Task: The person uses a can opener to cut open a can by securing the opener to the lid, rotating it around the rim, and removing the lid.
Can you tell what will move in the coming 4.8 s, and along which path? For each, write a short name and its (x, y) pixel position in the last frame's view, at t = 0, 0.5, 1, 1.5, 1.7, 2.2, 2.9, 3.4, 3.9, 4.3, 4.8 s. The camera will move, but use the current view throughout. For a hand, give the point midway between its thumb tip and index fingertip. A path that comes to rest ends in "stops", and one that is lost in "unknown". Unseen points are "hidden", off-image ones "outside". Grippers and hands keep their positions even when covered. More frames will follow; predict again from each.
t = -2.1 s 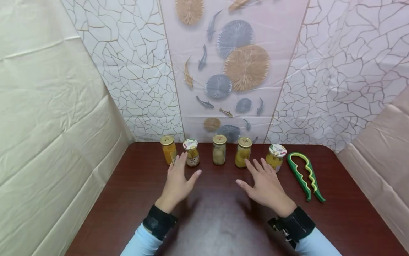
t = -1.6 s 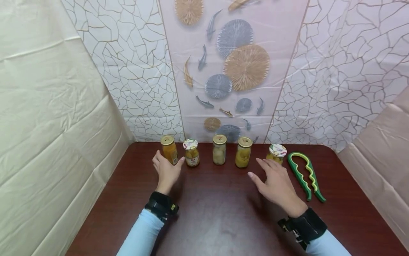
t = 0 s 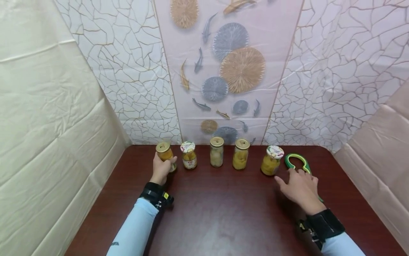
tall glass jar of orange fruit: (167, 156) (172, 166) (183, 178) (187, 181) (186, 181) (188, 181) (194, 181) (206, 181) (211, 186) stops
gold metal jar lid: (162, 147) (168, 155) (180, 167) (185, 169) (185, 169) (186, 169) (193, 169) (207, 169) (214, 171) stops
green and yellow jar opener: (301, 169) (299, 169) (299, 169) (299, 171) (299, 171) (302, 168) (289, 150) (241, 159) (219, 174) (213, 176) (212, 173)
left hand: (175, 151) (182, 160) (193, 172) (198, 173) (198, 173) (199, 175) (205, 175) (217, 174) (223, 179) (225, 183) (225, 180)
right hand: (285, 175) (294, 175) (298, 177) (301, 181) (303, 182) (304, 177) (292, 159) (251, 167) (232, 179) (226, 183) (227, 173)

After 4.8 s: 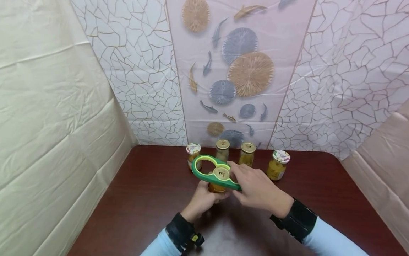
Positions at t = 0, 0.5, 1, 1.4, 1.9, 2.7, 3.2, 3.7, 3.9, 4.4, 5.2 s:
tall glass jar of orange fruit: (218, 188) (216, 188) (216, 189) (216, 188) (215, 187) (217, 194) (216, 194) (209, 190) (203, 188) (190, 180) (172, 171)
gold metal jar lid: (221, 174) (220, 174) (219, 175) (218, 174) (217, 173) (219, 179) (220, 175) (232, 165) (238, 164) (238, 165) (236, 168)
green and yellow jar opener: (220, 175) (218, 174) (218, 175) (217, 175) (216, 173) (218, 179) (219, 175) (231, 165) (237, 165) (237, 165) (234, 169)
left hand: (231, 182) (228, 180) (229, 180) (229, 182) (227, 186) (231, 193) (228, 193) (221, 187) (213, 182) (198, 174) (180, 168)
right hand: (233, 175) (231, 174) (233, 180) (234, 179) (233, 176) (234, 178) (234, 174) (245, 166) (250, 166) (250, 167) (248, 171)

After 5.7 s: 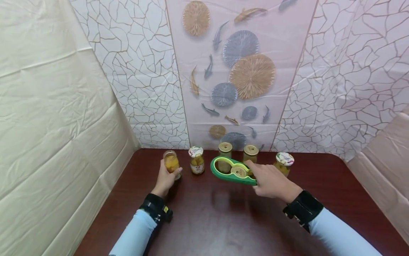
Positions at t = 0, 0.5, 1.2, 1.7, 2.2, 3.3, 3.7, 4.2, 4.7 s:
gold metal jar lid: (238, 172) (238, 174) (239, 174) (237, 175) (233, 180) (231, 181) (213, 182) (193, 182) (182, 189)
green and yellow jar opener: (237, 172) (237, 175) (237, 174) (236, 176) (231, 180) (229, 181) (238, 171) (254, 161) (255, 161)
left hand: (180, 162) (180, 157) (178, 165) (196, 172) (226, 178) (233, 175) (221, 173) (201, 179) (192, 187)
right hand: (251, 174) (250, 177) (250, 176) (249, 178) (245, 179) (241, 180) (251, 172) (266, 163) (267, 164)

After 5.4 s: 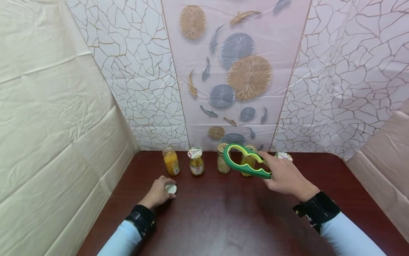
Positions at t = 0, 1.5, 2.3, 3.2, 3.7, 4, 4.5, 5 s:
short labeled glass jar of yellow fruit: (196, 166) (196, 166) (196, 166) (197, 162) (198, 162) (202, 166) (214, 178) (224, 187)
white patterned jar lid: (194, 153) (194, 153) (194, 153) (195, 152) (195, 153) (200, 156) (215, 167) (229, 175)
green and yellow jar opener: (251, 162) (250, 162) (252, 161) (252, 161) (252, 161) (248, 162) (241, 166) (231, 173)
left hand: (181, 189) (192, 188) (198, 180) (204, 159) (206, 157) (213, 161) (226, 173) (236, 183)
right hand: (262, 165) (260, 164) (257, 161) (257, 160) (257, 161) (253, 161) (247, 164) (239, 170)

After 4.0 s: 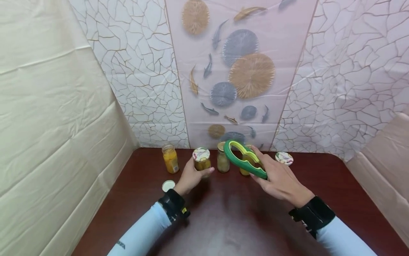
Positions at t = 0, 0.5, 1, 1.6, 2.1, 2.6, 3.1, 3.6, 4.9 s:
short labeled glass jar of yellow fruit: (203, 165) (215, 177) (224, 186) (224, 187) (223, 187) (222, 189) (221, 191) (219, 190) (216, 189)
white patterned jar lid: (201, 154) (216, 166) (229, 174) (230, 173) (228, 174) (228, 176) (226, 178) (225, 178) (240, 169)
green and yellow jar opener: (249, 161) (241, 166) (232, 173) (230, 175) (227, 174) (227, 176) (225, 178) (224, 178) (239, 169)
left hand: (213, 160) (226, 172) (236, 182) (236, 180) (235, 180) (235, 182) (233, 183) (237, 182) (228, 186)
right hand: (254, 161) (248, 164) (240, 169) (235, 174) (232, 176) (232, 177) (234, 176) (234, 176) (250, 166)

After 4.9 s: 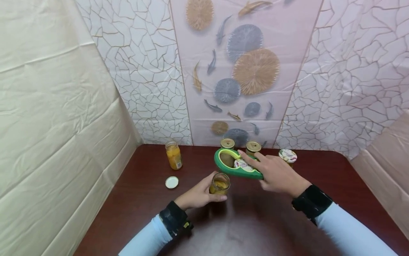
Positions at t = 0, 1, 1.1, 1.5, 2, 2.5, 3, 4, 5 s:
short labeled glass jar of yellow fruit: (219, 186) (201, 174) (200, 172) (201, 166) (203, 156) stops
left hand: (231, 183) (211, 170) (210, 168) (210, 161) (212, 153) (212, 152) (209, 153) (220, 170) (244, 160)

